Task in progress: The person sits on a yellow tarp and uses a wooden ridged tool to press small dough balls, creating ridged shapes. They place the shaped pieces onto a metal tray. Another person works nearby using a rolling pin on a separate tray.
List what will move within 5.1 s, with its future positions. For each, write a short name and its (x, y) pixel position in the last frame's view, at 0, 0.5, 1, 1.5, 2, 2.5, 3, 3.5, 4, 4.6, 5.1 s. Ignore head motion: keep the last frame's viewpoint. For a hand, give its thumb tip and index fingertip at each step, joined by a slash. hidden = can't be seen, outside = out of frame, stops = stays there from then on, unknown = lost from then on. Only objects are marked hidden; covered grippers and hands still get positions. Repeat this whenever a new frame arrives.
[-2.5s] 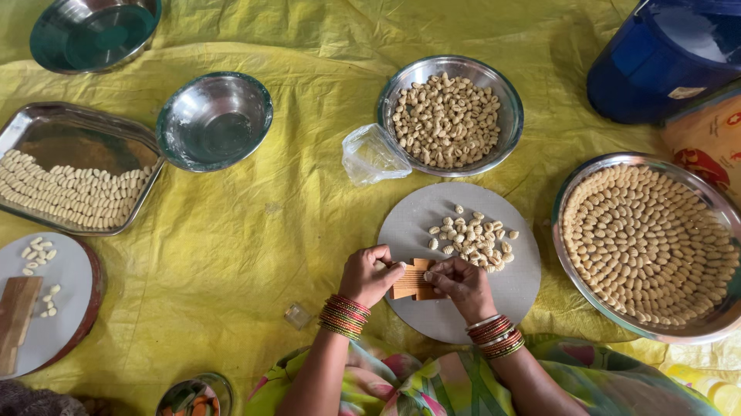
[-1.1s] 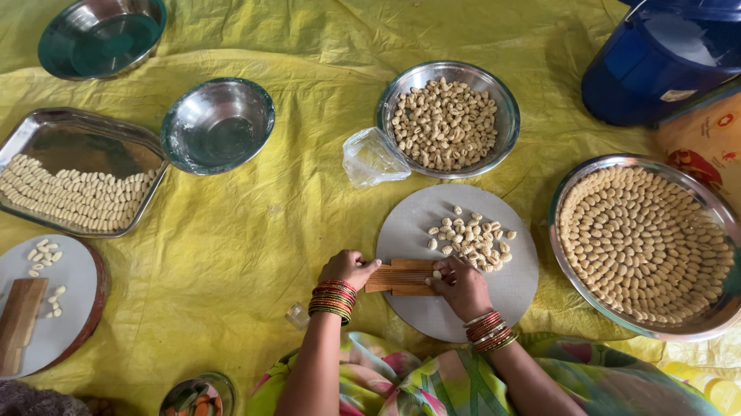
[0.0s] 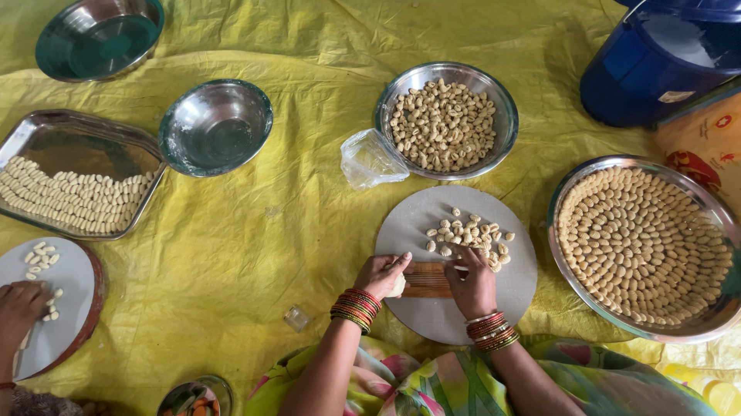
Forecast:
large lump of dough: (396, 287) (410, 291) (411, 292) (413, 293) (381, 279) (365, 278) (367, 282) (369, 287) (371, 292) (368, 294) (365, 296)
small dough piece: hidden hidden hidden hidden (451, 263) (445, 263) (432, 273) (439, 275) (436, 270) (428, 276) (433, 276)
left hand: (408, 255)/(407, 272) (412, 256)/(421, 283) (421, 264)/(407, 275) (428, 274)/(418, 272) (387, 248)/(396, 253) (377, 236)/(364, 257) (380, 257)/(352, 254) (383, 273)/(360, 282) (400, 266)/(394, 272) (402, 268)/(397, 276) (395, 268)/(386, 277)
right hand: (447, 265)/(452, 247) (419, 291)/(420, 271) (426, 287)/(426, 273) (436, 278)/(439, 269) (454, 263)/(450, 253) (445, 265)/(442, 259) (434, 275)/(436, 271) (436, 276)/(432, 269) (438, 274)/(434, 267) (433, 278)/(431, 270) (441, 277)/(439, 271)

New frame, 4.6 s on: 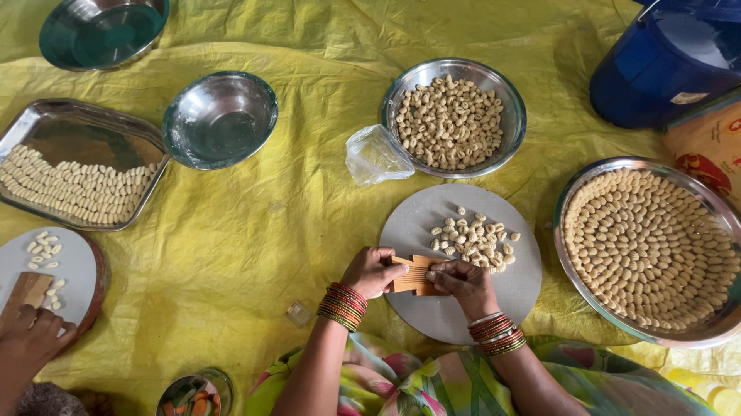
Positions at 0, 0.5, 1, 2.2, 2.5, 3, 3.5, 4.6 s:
small dough piece: (431, 275) (435, 275) (440, 276) (446, 277) (452, 273) (450, 275) hidden (448, 274)
left hand: (405, 267)/(400, 275) (398, 267)/(389, 275) (392, 268)/(385, 264) (390, 268)/(384, 269) (389, 268)/(380, 272) (388, 269)/(378, 261) (396, 269)/(380, 255) (391, 271)/(376, 260)
right hand: (436, 276)/(434, 269) (444, 276)/(442, 270) (451, 277)/(449, 271) (451, 276)/(451, 269) (459, 266)/(451, 261) (453, 273)/(456, 270) (436, 282)/(428, 272) (453, 274)/(451, 270)

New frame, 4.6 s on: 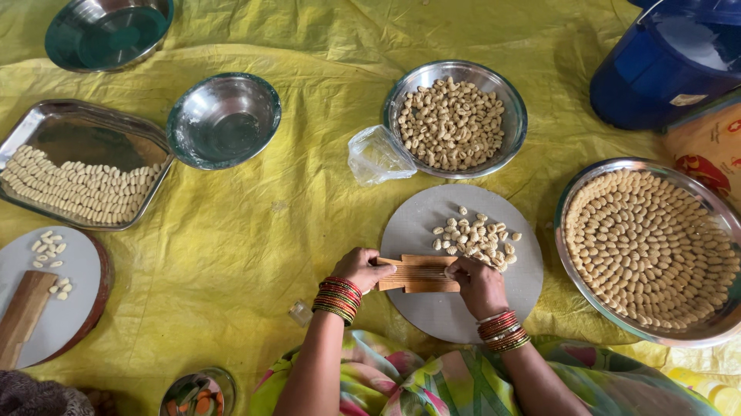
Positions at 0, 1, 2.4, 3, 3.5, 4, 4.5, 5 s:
right hand: (455, 273)/(453, 269) (437, 272)/(437, 263) (453, 272)/(449, 265) (452, 276)/(454, 271) (447, 277)/(450, 272) (442, 276)/(442, 269) (445, 278)/(442, 270) (456, 277)/(458, 271)

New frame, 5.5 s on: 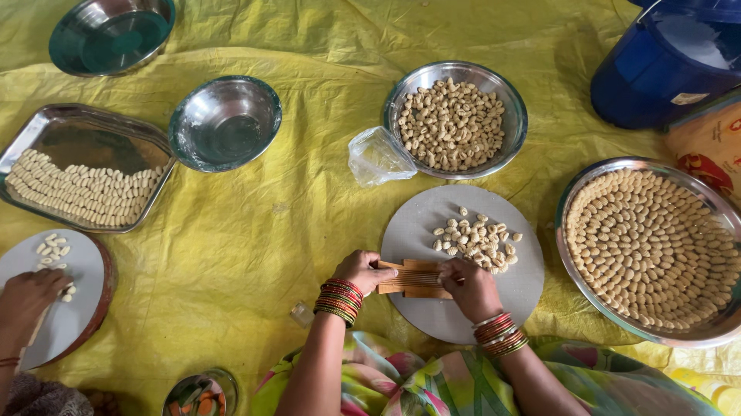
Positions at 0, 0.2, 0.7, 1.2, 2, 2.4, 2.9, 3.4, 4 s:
small dough piece: (440, 278) (440, 278) (441, 278) (447, 281) (448, 280) (449, 265) hidden hidden hidden
left hand: (396, 273)/(376, 258) (395, 274)/(375, 259) (394, 273)/(375, 260) (393, 275)/(379, 272) (390, 273)/(375, 273) (386, 271)/(366, 269) (423, 258)/(420, 281) (424, 269)/(420, 277) (423, 277)/(418, 276)
right hand: (441, 278)/(442, 267) (462, 275)/(463, 266) (444, 278)/(444, 270) (452, 280)/(456, 274) (454, 279)/(456, 274) (453, 269)/(454, 254) (442, 273)/(439, 266) (435, 280)/(431, 261) (431, 286)/(435, 277)

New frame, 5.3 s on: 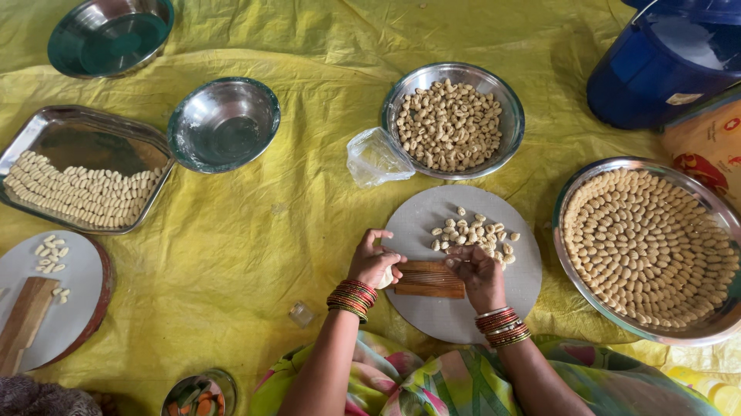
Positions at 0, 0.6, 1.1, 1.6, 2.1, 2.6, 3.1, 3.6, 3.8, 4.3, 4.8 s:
large lump of dough: (384, 277) (383, 277) (381, 277) (385, 279) (377, 284) (369, 288) hidden hidden hidden hidden hidden
left hand: (396, 256)/(391, 240) (381, 255)/(377, 259) (394, 251)/(401, 255) (393, 229)/(382, 261) (381, 260)/(358, 233) (396, 258)/(384, 267) (404, 260)/(389, 269) (403, 261)/(389, 268) (401, 261)/(387, 267) (396, 262)/(382, 268) (390, 262)/(375, 268)
right hand: (453, 262)/(453, 255) (449, 263)/(444, 256) (451, 265)/(443, 253) (449, 267)/(442, 258) (451, 263)/(445, 258) (446, 273)/(445, 266) (436, 275)/(432, 269) (434, 276)/(433, 271) (437, 276)/(436, 271) (446, 277)/(444, 270) (456, 275)/(450, 270)

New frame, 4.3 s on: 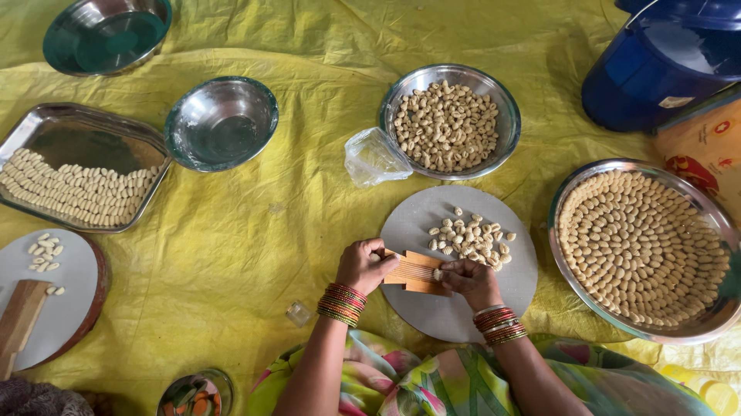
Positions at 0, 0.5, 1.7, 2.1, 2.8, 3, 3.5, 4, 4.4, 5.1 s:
ridged wooden paddle: (416, 272) (414, 273) (426, 302) (426, 302) (426, 302) (426, 302) (426, 302) (428, 288) (424, 285) (435, 285)
large lump of dough: hidden hidden (409, 296) (426, 317) (451, 348) (444, 342) (418, 314) hidden hidden hidden
left hand: (397, 259)/(384, 266) (391, 259)/(376, 266) (389, 254)/(411, 258) (424, 283)/(439, 288) (463, 318)/(461, 317) (454, 312)/(450, 315) (424, 294)/(426, 292) (390, 261)/(384, 275) (387, 272)/(368, 267) (408, 271)/(398, 282)
right hand: (446, 275)/(444, 268) (456, 273)/(450, 269) (440, 314)/(437, 291) (439, 322)/(433, 308) (477, 347)/(474, 331) (473, 341)/(471, 329) (480, 277)/(484, 266) (467, 268)/(460, 268) (468, 272)/(464, 270) (471, 261)/(465, 262)

